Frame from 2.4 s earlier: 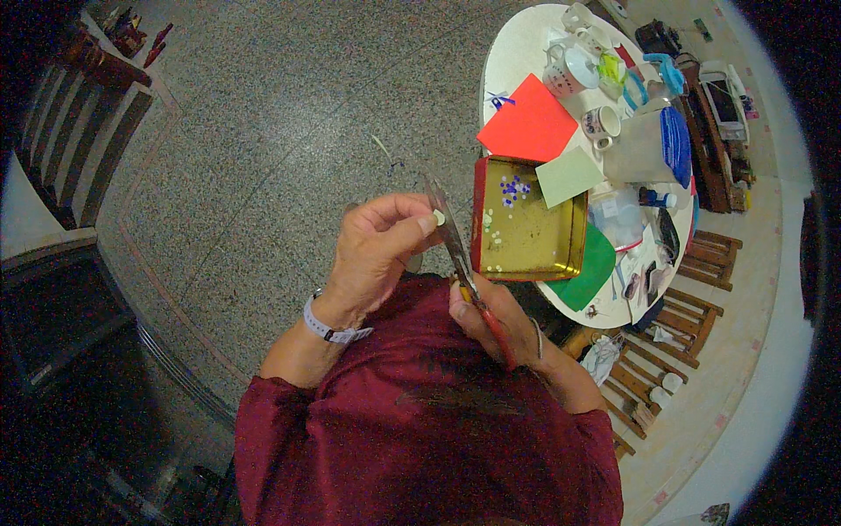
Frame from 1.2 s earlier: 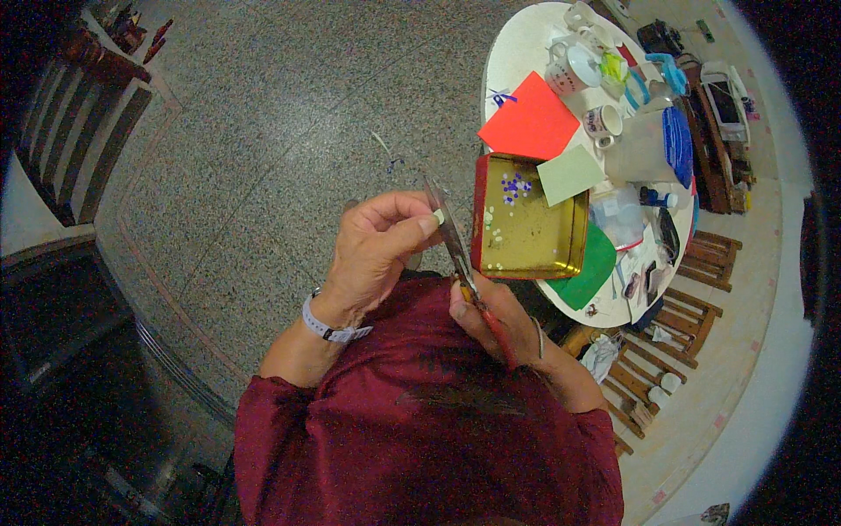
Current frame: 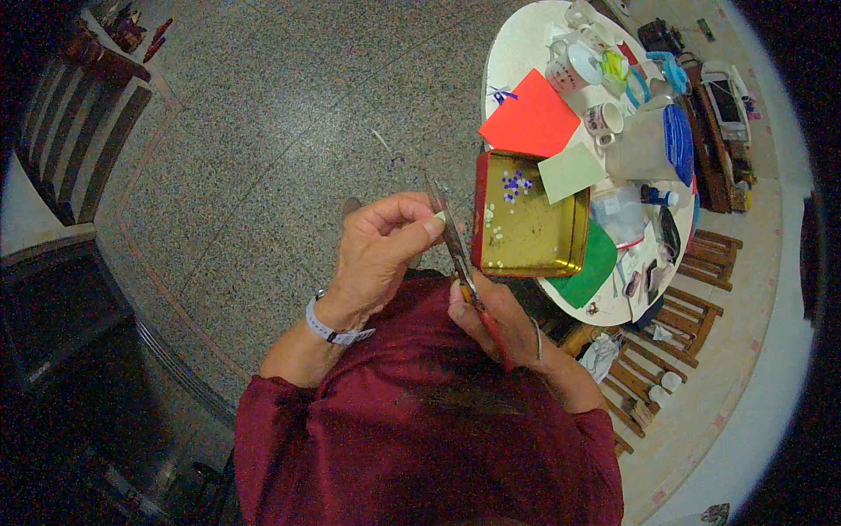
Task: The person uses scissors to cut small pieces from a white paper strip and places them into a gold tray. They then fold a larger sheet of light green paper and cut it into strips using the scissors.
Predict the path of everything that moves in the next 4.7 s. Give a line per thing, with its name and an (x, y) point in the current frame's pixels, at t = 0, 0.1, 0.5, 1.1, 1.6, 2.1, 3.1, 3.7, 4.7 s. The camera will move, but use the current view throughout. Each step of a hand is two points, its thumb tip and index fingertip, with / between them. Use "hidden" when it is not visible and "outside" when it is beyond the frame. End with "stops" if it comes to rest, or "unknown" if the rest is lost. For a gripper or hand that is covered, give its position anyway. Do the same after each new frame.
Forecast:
tiny pale paper piece: (440, 217) (440, 217) (436, 216) (433, 216) (436, 221) (433, 216) (440, 208) (440, 201) (440, 196)
left hand: (433, 222)/(434, 228) (434, 223)/(434, 229) (429, 219)/(432, 222) (424, 223)/(429, 218) (428, 225)/(430, 228) (422, 218)/(428, 217) (434, 213)/(437, 216) (437, 207)/(440, 208) (430, 198)/(438, 197)
right hand: (446, 313)/(460, 300) (447, 313)/(461, 300) (447, 315)/(461, 301) (445, 315)/(461, 306) (443, 315)/(457, 303) (443, 315)/(458, 305) (449, 305)/(466, 297) (452, 298)/(466, 289) (452, 297)/(468, 287)

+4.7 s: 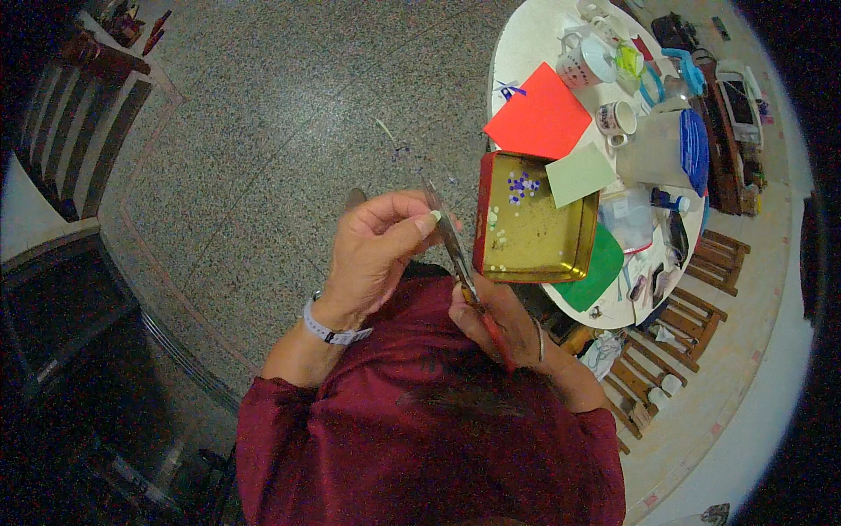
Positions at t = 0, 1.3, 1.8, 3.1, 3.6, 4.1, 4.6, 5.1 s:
scissors with red and yellow handles: (465, 276) (455, 274) (453, 273) (453, 276) (451, 278) (452, 280) (503, 237) (511, 222)
tiny pale paper piece: (436, 214) (427, 217) (421, 217) (420, 219) (414, 221) (413, 219) (429, 232) (467, 252)
left hand: (426, 217)/(434, 215) (416, 223)/(427, 215) (413, 223)/(418, 216) (412, 226)/(418, 223) (404, 224)/(409, 222) (402, 224)/(407, 220) (423, 237)/(424, 235) (457, 257)/(457, 256)
right hand: (449, 313)/(465, 303) (436, 314)/(452, 305) (436, 313)/(453, 307) (438, 313)/(455, 306) (435, 315)/(453, 304) (437, 315)/(452, 304) (464, 272)/(478, 268) (474, 253)/(492, 244)

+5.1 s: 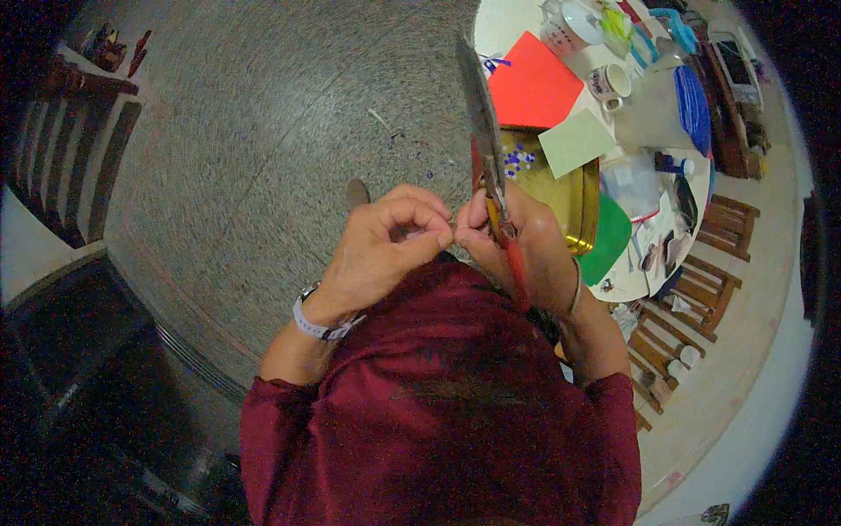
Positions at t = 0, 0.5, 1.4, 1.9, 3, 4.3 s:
scissors with red and yellow handles: (497, 195) (558, 184) (556, 197) (571, 201) (472, 259) (468, 255)
tiny pale paper piece: (453, 230) (486, 217) (496, 230) (491, 226) (440, 198) (435, 196)
left hand: (443, 237)/(443, 235) (479, 226)/(479, 218) (484, 238)/(486, 229) (482, 235)/(481, 227) (430, 204)/(433, 192) (426, 205)/(429, 195)
right hand: (460, 231)/(480, 220) (497, 217)/(514, 212) (506, 229)/(518, 223) (503, 226)/(511, 227) (466, 295)/(469, 286) (451, 293)/(466, 283)

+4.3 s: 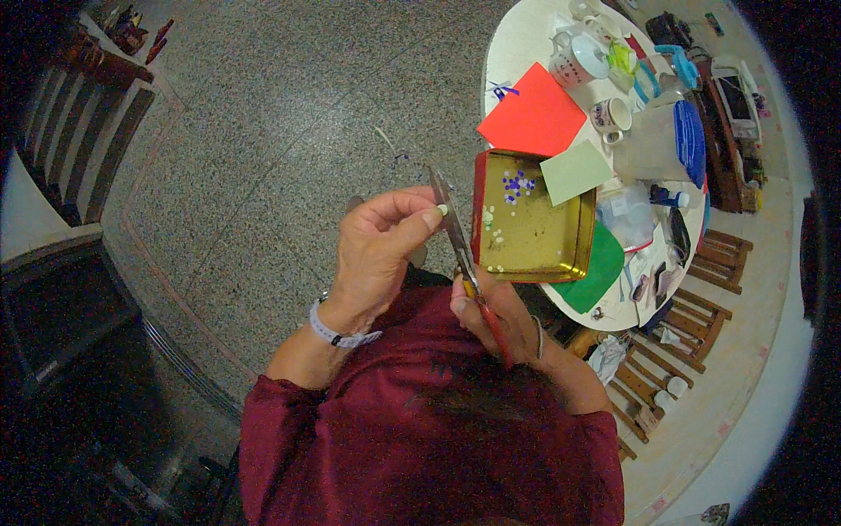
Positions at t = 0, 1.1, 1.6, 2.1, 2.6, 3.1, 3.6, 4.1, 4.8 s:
scissors with red and yellow handles: (468, 270) (466, 271) (464, 274) (462, 278) (461, 279) (456, 286) (572, 303) (575, 311) (563, 260)
tiny pale paper piece: (443, 209) (437, 215) (432, 219) (426, 225) (422, 226) (402, 205) (484, 221) (483, 217) hidden
left hand: (433, 217)/(437, 208) (426, 220)/(425, 221) (421, 224)/(417, 230) (415, 228)/(409, 231) (411, 228)/(408, 229) (398, 207)/(398, 207) (476, 220)/(472, 222) (483, 213)/(478, 214) (517, 201)/(510, 199)
right hand: (449, 306)/(464, 297) (452, 309)/(464, 301) (456, 306)/(476, 310) (451, 313)/(471, 306) (449, 314)/(472, 308) (457, 319)/(480, 310) (557, 323)/(570, 322) (563, 326)/(575, 328) (553, 281)/(573, 278)

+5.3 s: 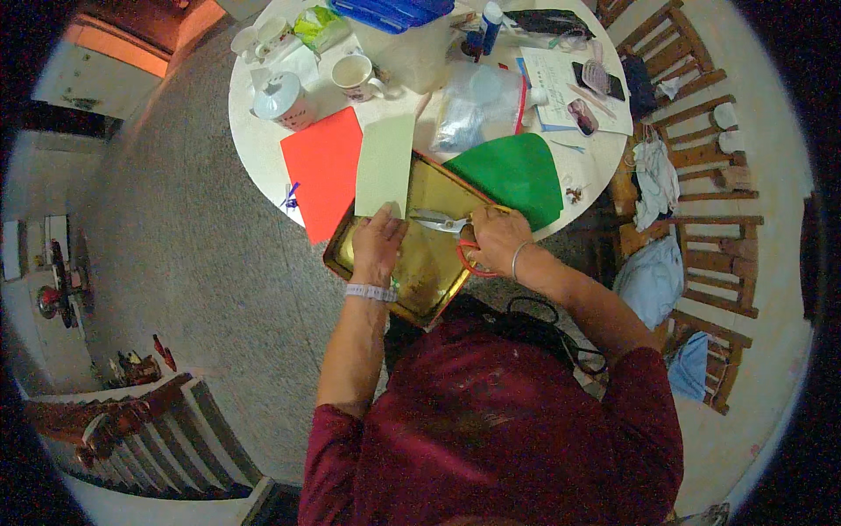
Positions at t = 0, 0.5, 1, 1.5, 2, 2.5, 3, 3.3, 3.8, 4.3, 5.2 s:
light green paper sheet: (385, 166) (385, 188) (413, 235) (386, 320) (378, 317) (452, 349) (503, 406) (486, 433) (495, 431) (554, 387) (586, 394)
left hand: (384, 207)/(386, 210) (383, 231)/(381, 221) (388, 282)/(375, 255) (341, 346)/(328, 326) (324, 338)/(322, 327) (375, 359)/(376, 351) (443, 399)/(444, 393) (431, 419)/(433, 416) (428, 422)/(428, 419) (502, 400)/(502, 393) (532, 414)/(530, 407)
right hand: (474, 253)/(485, 223) (471, 246)/(478, 231) (456, 203)/(439, 204) (460, 235)/(441, 254) (447, 253)/(434, 258) (486, 312)/(476, 299) (539, 375)/(537, 364) (522, 409)/(522, 397) (540, 409)/(543, 394) unknown

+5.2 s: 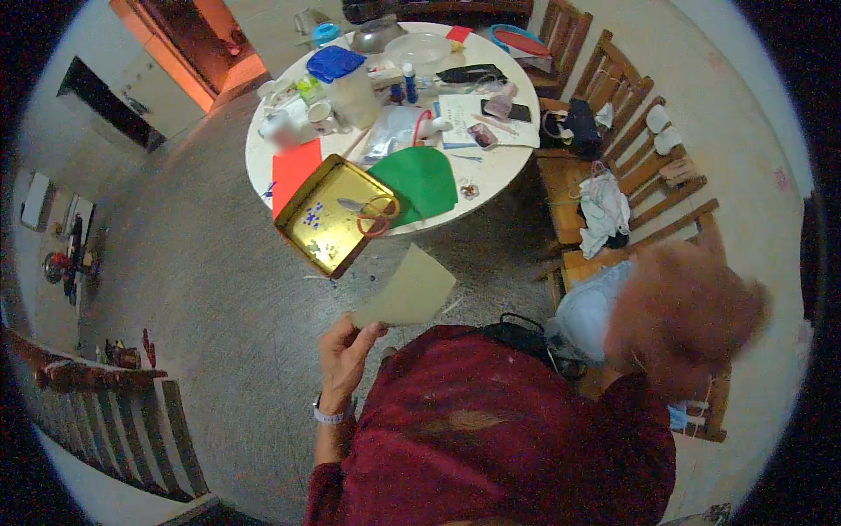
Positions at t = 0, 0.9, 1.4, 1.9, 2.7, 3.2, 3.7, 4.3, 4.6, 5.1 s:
light green paper sheet: (410, 289) (494, 321) (508, 276) (452, 178) (448, 184) (488, 199) (508, 221) (556, 180) (533, 176) (504, 181)
left hand: (377, 329)/(378, 326) (446, 322)/(440, 321) (466, 269)/(464, 266) (402, 187)/(401, 185) (435, 196)/(434, 208) (482, 230)/(483, 242) (519, 253)/(519, 261) (564, 211)/(559, 209) (535, 211)/(532, 201) (499, 211)/(497, 199)
right hand: (620, 391)/(615, 344) (534, 321)/(531, 315) (547, 284)/(545, 279) (524, 195)/(523, 193) (523, 169)/(506, 163) (530, 162)/(511, 159) (524, 154)/(510, 158) (554, 158)/(527, 165) (536, 148)/(532, 150) (519, 157)/(513, 158)

